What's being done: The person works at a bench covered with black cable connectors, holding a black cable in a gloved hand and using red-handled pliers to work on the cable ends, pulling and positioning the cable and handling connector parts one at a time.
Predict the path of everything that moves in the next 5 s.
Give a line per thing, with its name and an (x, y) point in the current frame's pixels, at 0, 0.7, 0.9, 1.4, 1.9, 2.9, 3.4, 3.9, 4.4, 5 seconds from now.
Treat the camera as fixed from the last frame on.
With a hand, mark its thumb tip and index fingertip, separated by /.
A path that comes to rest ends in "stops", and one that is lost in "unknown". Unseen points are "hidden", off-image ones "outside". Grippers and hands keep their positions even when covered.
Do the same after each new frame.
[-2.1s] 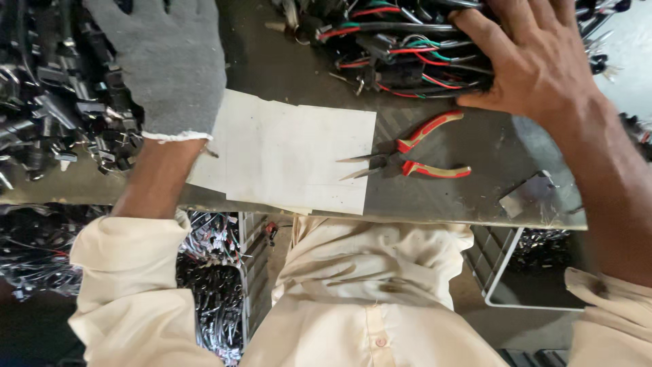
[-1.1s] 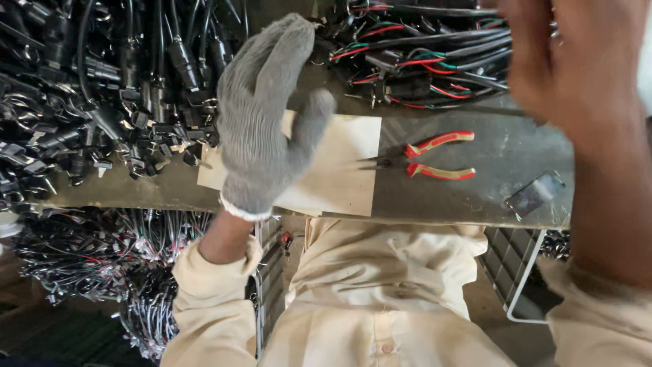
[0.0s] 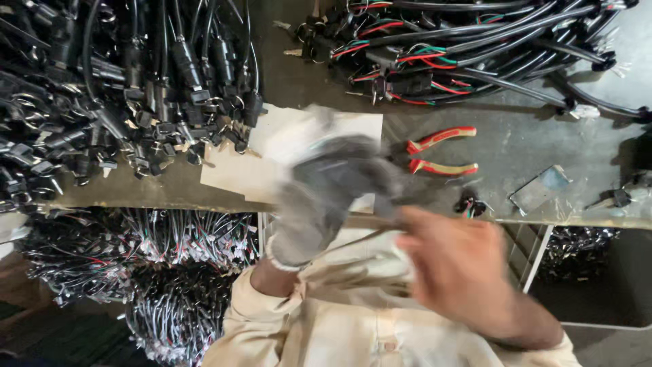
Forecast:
red-handled needle-nose pliers: (416, 156) (416, 156) (416, 156) (416, 156) (416, 156) (416, 156) (416, 156) (473, 162) (426, 196) (419, 203)
black key switch with sleeved cable: (392, 209) (533, 299) (491, 284) (318, 163) (305, 165) (352, 154) (411, 112) (442, 141) (464, 178) (446, 146)
left hand: (356, 221)/(369, 197) (478, 317)/(488, 296) (453, 297)/(453, 283) (397, 190)/(395, 174) (404, 206)/(391, 180) (404, 236)/(421, 205) (401, 193)/(412, 162) (384, 201)/(400, 180) (381, 213)/(385, 166) (385, 223)/(375, 172)
right hand: (396, 232)/(397, 221) (590, 327)/(595, 328) (626, 304)/(617, 295) (409, 200)/(402, 173) (410, 199)/(410, 171) (401, 232)/(378, 214) (414, 200)/(424, 165) (448, 182)/(453, 158) (394, 189)/(433, 184) (408, 206)/(419, 178)

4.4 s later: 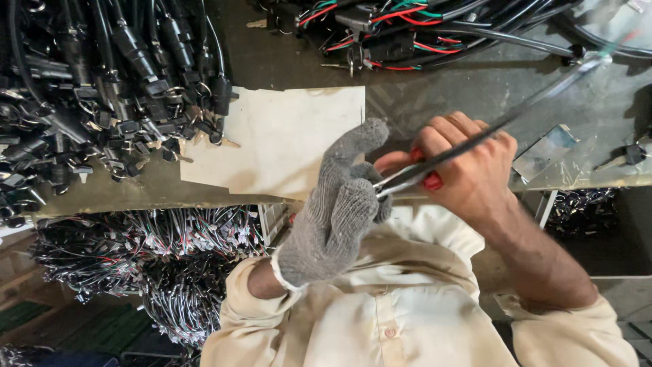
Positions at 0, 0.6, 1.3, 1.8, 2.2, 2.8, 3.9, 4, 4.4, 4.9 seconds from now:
red-handled needle-nose pliers: (420, 171) (414, 179) (407, 174) (406, 172) (431, 126) stops
black key switch with sleeved cable: (458, 150) (438, 114) (444, 106) (441, 135) (232, 37) hidden hidden hidden hidden hidden
black key switch with sleeved cable: hidden hidden hidden hidden hidden (415, 12) (360, 264) (338, 262) (319, 202) (496, 250)
left hand: (371, 196)/(373, 144) (379, 203)/(362, 151) (381, 200)/(372, 142) (383, 197)/(377, 142) (185, 137)/(145, 86) (293, 86)/outside (310, 186)/(320, 162) (252, 210)/(259, 185) (343, 233)/(349, 212) (446, 258)/(446, 243)
right hand: (387, 166)/(428, 157) (404, 182)/(412, 152) (393, 189)/(407, 163) (392, 179)/(404, 154) (421, 102)/(445, 50) (423, 24)/(428, 7) (352, 314)/(346, 284) (337, 281)/(339, 254) (382, 255)/(386, 195) (605, 285)/(617, 249)

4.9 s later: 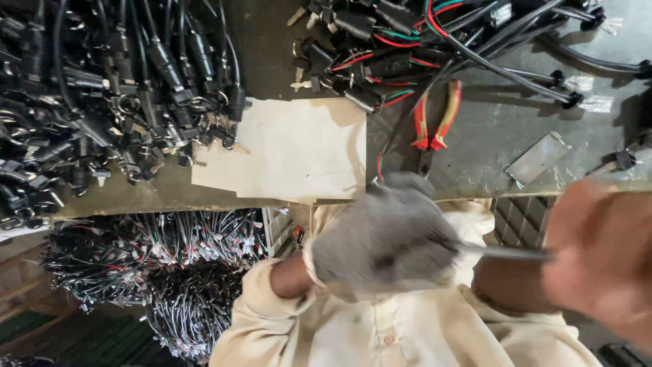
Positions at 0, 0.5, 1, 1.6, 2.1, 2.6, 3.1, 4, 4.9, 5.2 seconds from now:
red-handled needle-nose pliers: (431, 138) (431, 138) (431, 138) (431, 138) (431, 138) (431, 138) (431, 138) (505, 154) (393, 186) (401, 191)
black key switch with sleeved cable: (494, 252) (301, 134) (285, 150) (301, 141) (282, 163) (259, 234) (274, 115) (433, 137) (429, 136) (445, 140)
left hand: (445, 259)/(444, 244) (357, 164)/(346, 139) (351, 168)/(351, 156) (371, 198)/(358, 158) (378, 206)/(367, 158) (357, 227)/(361, 206) (317, 176)/(329, 148) (391, 221)/(389, 169) (379, 215)/(359, 165) (375, 217)/(363, 162)
right hand: (602, 285)/(612, 251) (381, 194)/(382, 160) (389, 181)/(389, 150) (382, 201)/(377, 168) (383, 198)/(370, 196) (362, 232)/(338, 216) (366, 213)/(371, 153) (443, 181)/(442, 163) (391, 200)/(387, 172) (384, 188)/(401, 174)

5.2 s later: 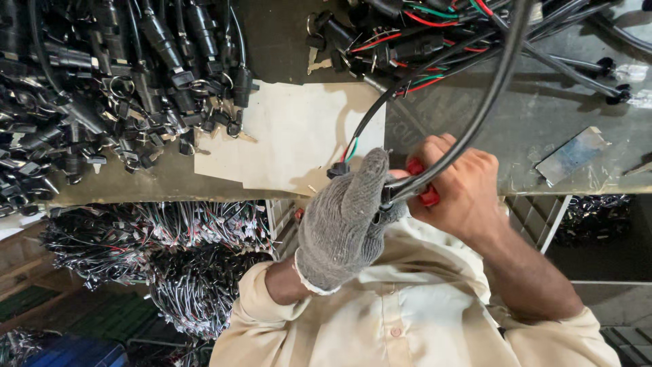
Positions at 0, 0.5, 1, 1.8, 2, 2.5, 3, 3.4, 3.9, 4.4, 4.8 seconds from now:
red-handled needle-nose pliers: (418, 185) (423, 195) (418, 192) (423, 191) (417, 187) (430, 193) (545, 106) (518, 105) stops
black key switch with sleeved cable: (471, 133) (481, 124) (482, 114) (514, 154) (478, 117) (521, 160) (248, 117) (163, 37) hidden hidden hidden
black key switch with sleeved cable: (382, 100) (382, 100) (382, 100) (382, 100) (382, 100) (382, 100) (382, 100) (425, 186) (436, 162) (342, 279) (344, 217)
left hand: (388, 211)/(380, 155) (384, 203)/(380, 161) (370, 195)/(378, 157) (398, 233)/(414, 172) (383, 203)/(384, 157) (400, 249)/(417, 177) (327, 175)/(308, 124) (217, 64)/(182, 21) (391, 192)/(394, 176) (388, 195)/(408, 182) (304, 224)/(343, 211)
right hand: (397, 179)/(417, 165) (403, 188)/(419, 173) (407, 195)/(417, 173) (396, 188)/(413, 169) (406, 187)/(417, 168) (397, 193)/(417, 176) (405, 137)/(431, 102) (412, 204)/(431, 172) (420, 179)/(448, 160) (358, 295)/(346, 264) (369, 233)/(358, 208)

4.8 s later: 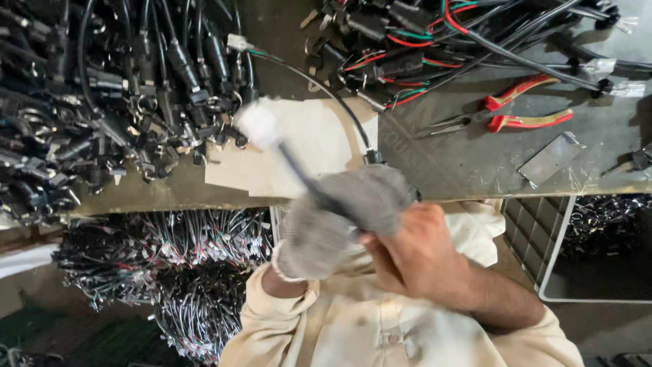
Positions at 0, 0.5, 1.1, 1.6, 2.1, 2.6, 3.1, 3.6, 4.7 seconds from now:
red-handled needle-nose pliers: (493, 114) (493, 114) (493, 114) (493, 114) (493, 114) (493, 114) (493, 114) (493, 114) (432, 183)
black key switch with sleeved cable: (336, 206) (476, 251) (398, 148) (348, 169) (335, 159) (333, 145) (298, 234) (309, 146) (467, 150)
left hand: (301, 213)/(335, 202) (469, 291)/(467, 229) (378, 196)/(407, 182) (391, 197)/(386, 171) (408, 207)/(390, 155) (406, 217)/(383, 160) (388, 253)/(397, 225) (391, 207)/(399, 181) (381, 204)/(392, 173)
right hand: (367, 238)/(356, 213) outside/(538, 266) (460, 142)/(473, 90) (444, 192)/(415, 180) (424, 201)/(406, 177) (407, 202)/(403, 209) (398, 248)/(365, 217) (415, 213)/(390, 177) (424, 186)/(424, 163)

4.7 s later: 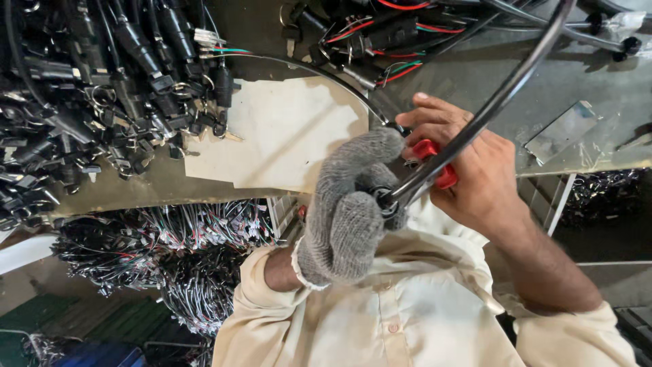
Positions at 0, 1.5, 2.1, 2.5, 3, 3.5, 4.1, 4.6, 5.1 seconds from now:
red-handled needle-nose pliers: (430, 166) (432, 183) (433, 185) (439, 184) (490, 97) (504, 111) stops
black key switch with sleeved cable: (469, 133) (450, 117) (465, 111) (508, 142) (265, 97) (281, 104) hidden hidden hidden
key switch with thin cable and white plugs: (331, 77) (331, 77) (331, 77) (331, 77) (331, 77) (344, 191) hidden hidden hidden
black key switch with sleeved cable: hidden hidden hidden hidden hidden hidden hidden (449, 107) (346, 143)
black key switch with red and green wires: hidden hidden hidden hidden hidden hidden (476, 5) (513, 32) (501, 15)
left hand: (374, 192)/(386, 155) (393, 197)/(381, 159) (402, 216)/(399, 158) (408, 227)/(425, 170) (302, 142)/(267, 113) (322, 166)/(301, 144) (285, 119)/(237, 69) (435, 124)/(416, 89) (300, 216)/(318, 182)
right hand: (422, 166)/(420, 143) (434, 182)/(449, 171) (401, 168)/(426, 159) (388, 172)/(433, 159) (415, 116)/(490, 65) (350, 202)/(355, 167) (479, 17)/outside (527, 32)/(527, 18) (479, 43)/(509, 1)

